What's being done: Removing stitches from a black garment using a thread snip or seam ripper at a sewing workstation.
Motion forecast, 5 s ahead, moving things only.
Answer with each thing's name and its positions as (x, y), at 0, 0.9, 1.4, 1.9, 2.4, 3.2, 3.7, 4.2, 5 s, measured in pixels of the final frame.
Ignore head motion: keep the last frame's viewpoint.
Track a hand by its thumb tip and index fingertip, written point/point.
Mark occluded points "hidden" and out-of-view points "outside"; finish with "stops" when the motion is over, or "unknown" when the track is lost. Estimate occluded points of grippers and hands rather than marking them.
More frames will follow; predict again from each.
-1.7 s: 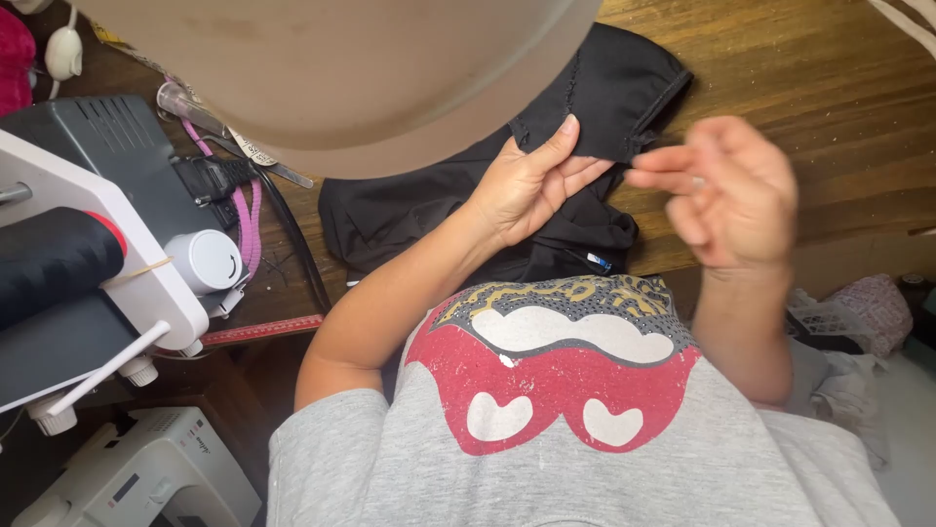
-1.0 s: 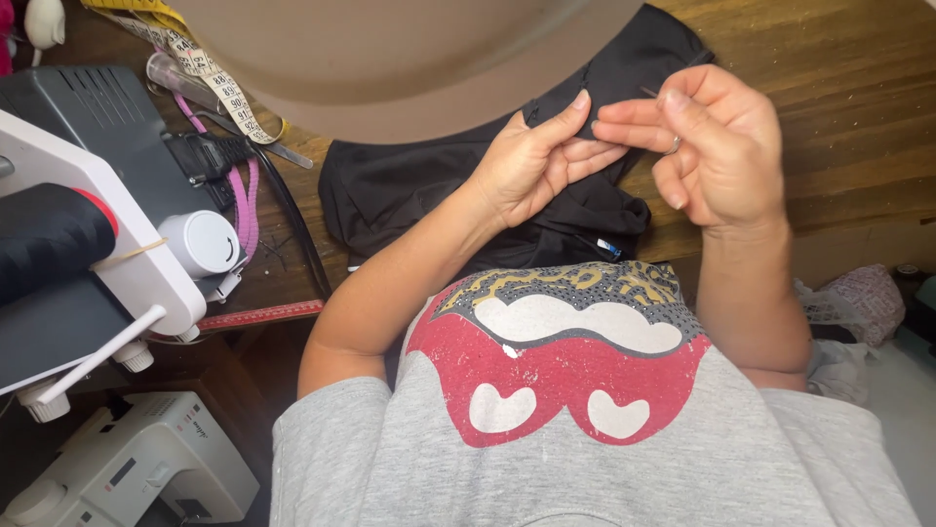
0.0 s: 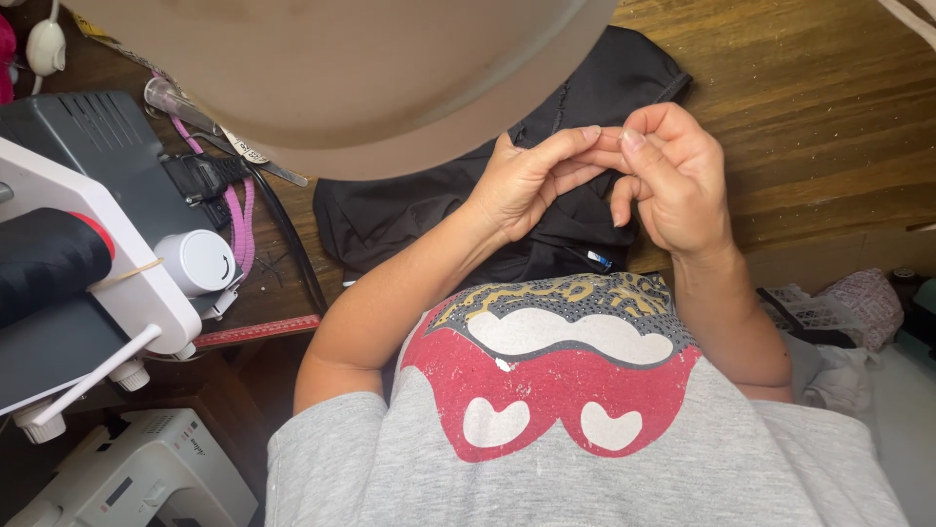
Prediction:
black garment: (497, 168) (493, 170) (493, 169) (492, 170) (493, 166) (494, 164) (492, 165) (496, 161) (480, 181)
left hand: (600, 128)/(610, 128) (596, 129)/(591, 120) (600, 131)/(593, 119) (599, 133)/(588, 120) (606, 137)/(593, 123) (593, 122)/(589, 120) (597, 123)/(595, 123) (538, 120)/(544, 114) (497, 108)/(503, 123)
right hand: (631, 133)/(625, 135) (655, 142)/(654, 147) (650, 139)/(648, 144) (644, 137)/(643, 142) (643, 134)/(643, 139) (644, 129)/(641, 133) (619, 124)/(626, 122) (635, 128)/(663, 105) (677, 112)/(691, 104)

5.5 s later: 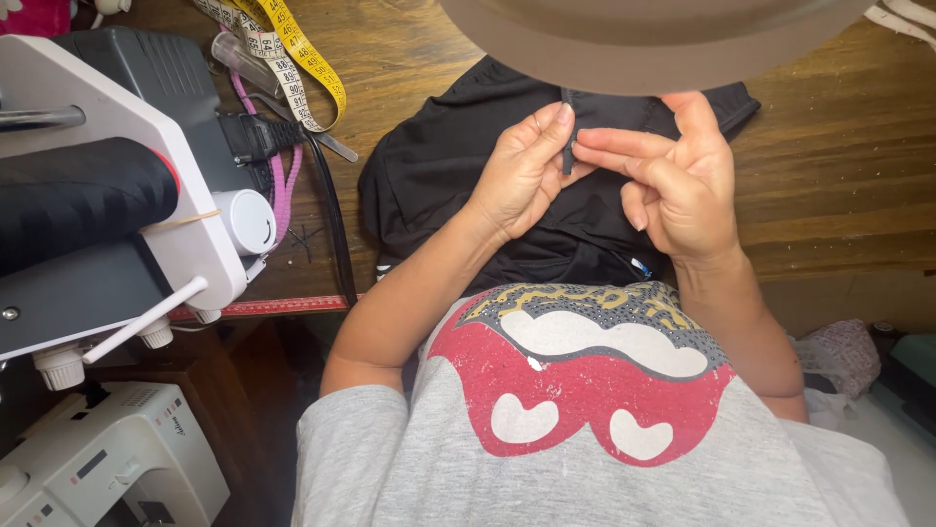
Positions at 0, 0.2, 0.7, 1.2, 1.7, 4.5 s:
left hand: (568, 112)/(553, 139) (567, 110)/(551, 142) (574, 112)/(565, 127) (585, 134)/(558, 136) (570, 142)/(544, 122) (603, 123)/(591, 102)
right hand: (629, 159)/(655, 110) (628, 153)/(651, 109) (616, 153)/(645, 104) (610, 162)/(637, 116) (614, 165)/(631, 109) (886, 123)/(818, 79)

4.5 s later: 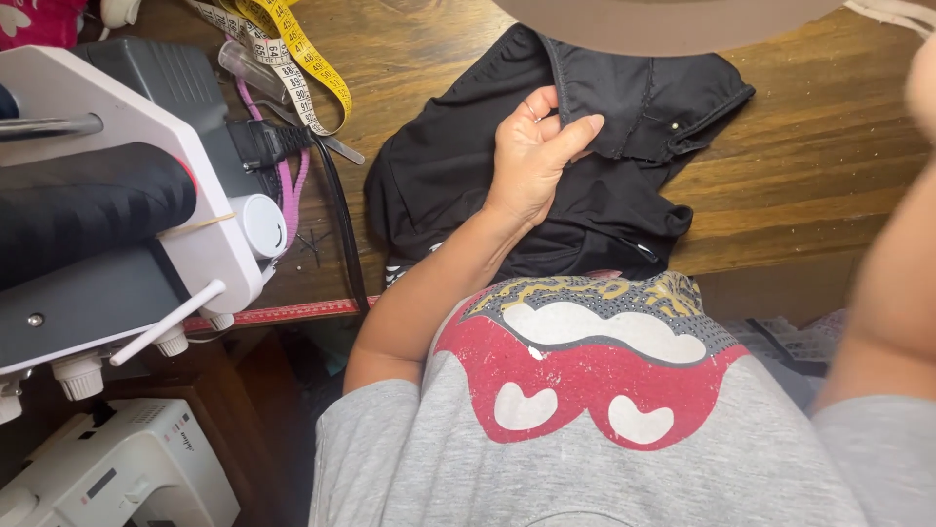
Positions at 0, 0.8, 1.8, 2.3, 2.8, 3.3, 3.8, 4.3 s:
left hand: (597, 120)/(584, 101) (598, 124)/(581, 108) (614, 133)/(603, 112) (604, 126)/(556, 158) (587, 153)/(599, 126) (575, 139)/(595, 126) (562, 140)/(570, 123) (575, 155)/(559, 109)
right hand: (868, 109)/(801, 70) (653, 126)/(662, 137) (642, 122)/(651, 127) (646, 119)/(650, 126) (622, 132)/(635, 130) (584, 149)/(593, 149) (607, 157)/(612, 162) (592, 174)/(599, 176)

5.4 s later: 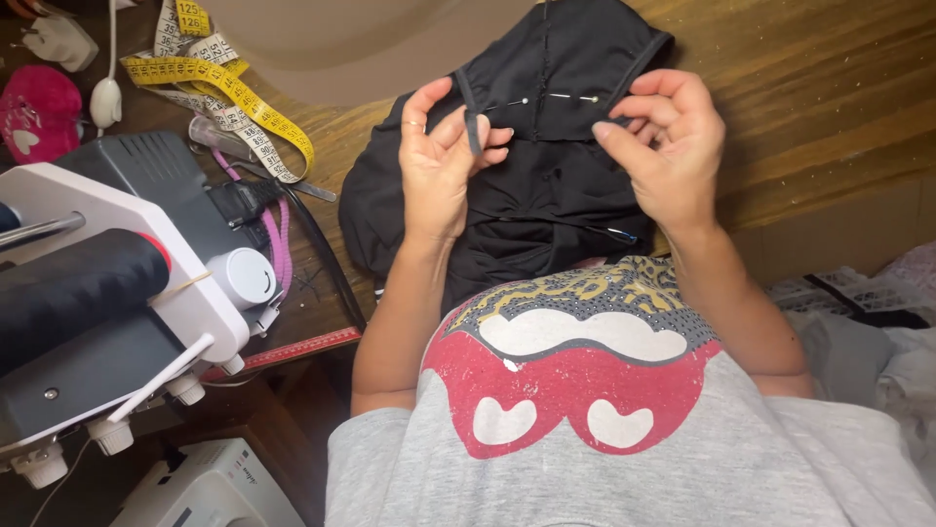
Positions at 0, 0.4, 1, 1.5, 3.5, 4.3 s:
black garment: (512, 158) (495, 152) (502, 148) (509, 142) (507, 140) (516, 136)
yellow-headed sewing pin: (575, 97) (580, 107) (600, 103) (618, 100) (598, 82) (622, 105)
white-headed sewing pin: (507, 102) (516, 103) (533, 96) (542, 100) (524, 74) (542, 101)
left hand: (479, 122)/(452, 96) (585, 155)/(588, 135) (608, 133)/(615, 139) (629, 137)/(605, 160) (621, 122)/(557, 148) (646, 138)/(636, 121)
right hand: (598, 124)/(636, 92) (618, 131)/(635, 112) (664, 117)/(658, 118) (635, 225)/(666, 217) outside (686, 166)/(627, 184)

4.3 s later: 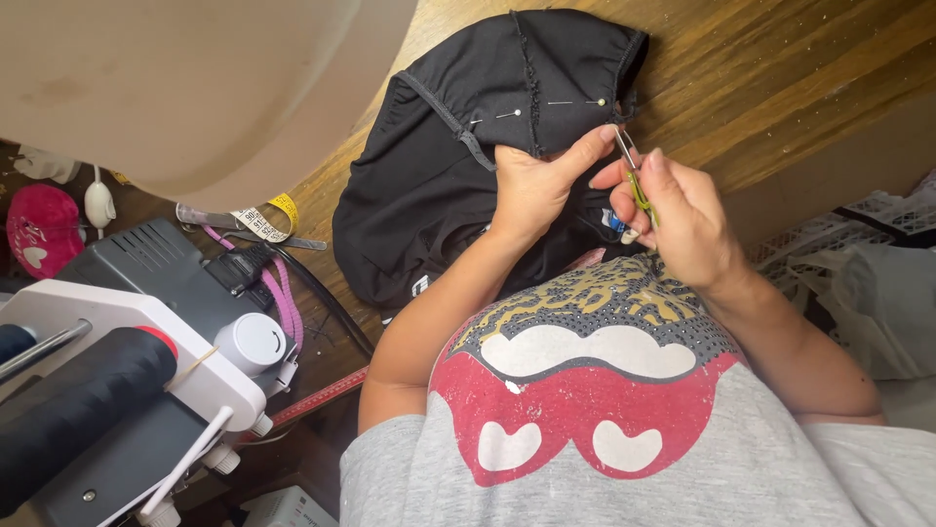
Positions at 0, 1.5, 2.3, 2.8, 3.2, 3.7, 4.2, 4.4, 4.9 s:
yellow-headed sewing pin: (581, 102) (589, 114) (595, 117) (600, 119) stops
white-headed sewing pin: (500, 116) (515, 127) (519, 131) (526, 133) stops
left hand: (612, 130)/(598, 114) (609, 143)/(595, 134) (613, 141)/(596, 138) (614, 140)/(602, 128) stops
right hand: (656, 151)/(603, 178) (637, 134)/(611, 176) (640, 139)/(609, 175) (647, 133)/(618, 173) (646, 132)/(620, 173) (647, 127)/(618, 168) (653, 135)/(622, 182) (653, 128)/(622, 175) (653, 125)/(631, 174)

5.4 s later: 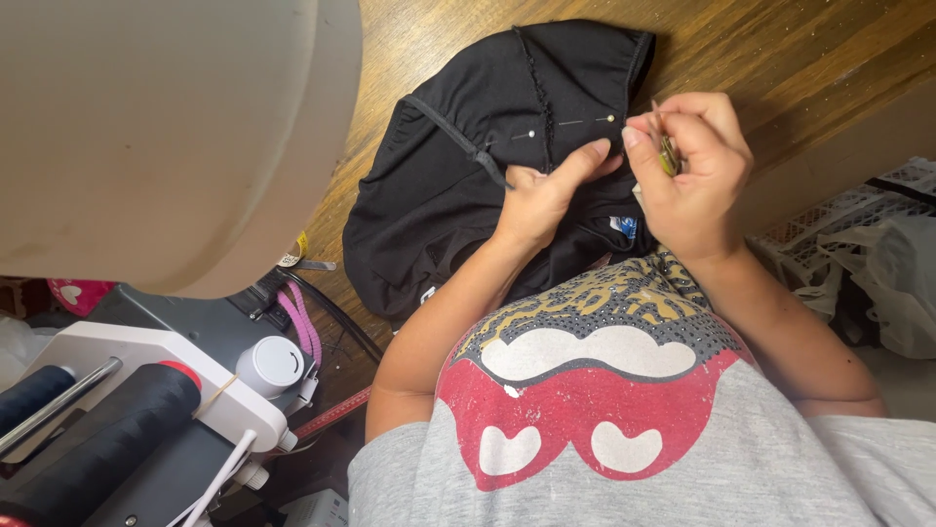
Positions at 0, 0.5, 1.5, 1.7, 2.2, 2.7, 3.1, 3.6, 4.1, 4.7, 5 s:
yellow-headed sewing pin: (588, 120) (591, 128) (605, 122) (606, 125) (609, 128) (608, 128) (615, 136) (615, 135) (615, 132) (607, 135) (608, 137)
white-headed sewing pin: (515, 138) (530, 136) (532, 138) (534, 142) (537, 145) stops
green thread snips: (664, 143) (692, 123) (666, 183) (664, 180) (665, 181) (665, 183) (676, 183) (666, 182) (660, 184) (651, 186) (651, 186)
left hand: (607, 146)/(611, 138) (613, 137)/(617, 148) (634, 145)/(620, 160) (634, 149)/(623, 160) (636, 153)/(624, 161) (636, 150)/(625, 159) (635, 158)/(622, 169) (635, 159)/(618, 174) (630, 157)/(617, 138) stops
right hand: (633, 129)/(638, 122) (656, 128)/(654, 132) (677, 160)/(641, 194) (677, 157)/(640, 194) (671, 149)/(648, 190) (676, 152)/(648, 195) (677, 149)/(654, 197) (672, 144)/(648, 185) (668, 151)/(637, 189) (661, 154)/(625, 191) (659, 157)/(627, 192)

